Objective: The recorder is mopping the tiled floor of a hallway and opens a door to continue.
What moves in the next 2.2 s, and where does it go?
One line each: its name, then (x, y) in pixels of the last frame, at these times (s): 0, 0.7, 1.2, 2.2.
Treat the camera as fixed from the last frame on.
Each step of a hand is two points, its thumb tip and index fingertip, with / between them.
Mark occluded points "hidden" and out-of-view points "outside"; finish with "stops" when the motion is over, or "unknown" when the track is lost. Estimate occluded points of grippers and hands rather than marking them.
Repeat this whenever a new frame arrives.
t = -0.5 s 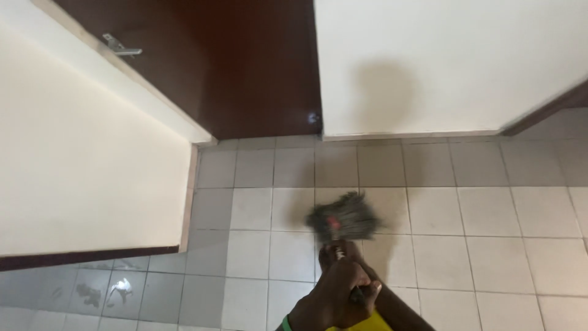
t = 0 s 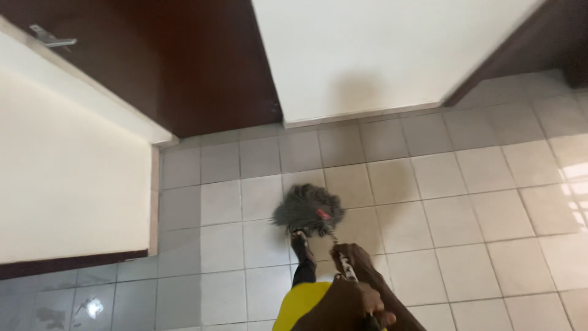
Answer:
gray string mop: (327, 223) (355, 234) (383, 250) (326, 258)
left hand: outside (403, 322)/(390, 320) outside outside
right hand: (334, 249)/(336, 246) (346, 262)/(344, 259) (371, 288)/(367, 281) (302, 273)/(305, 273)

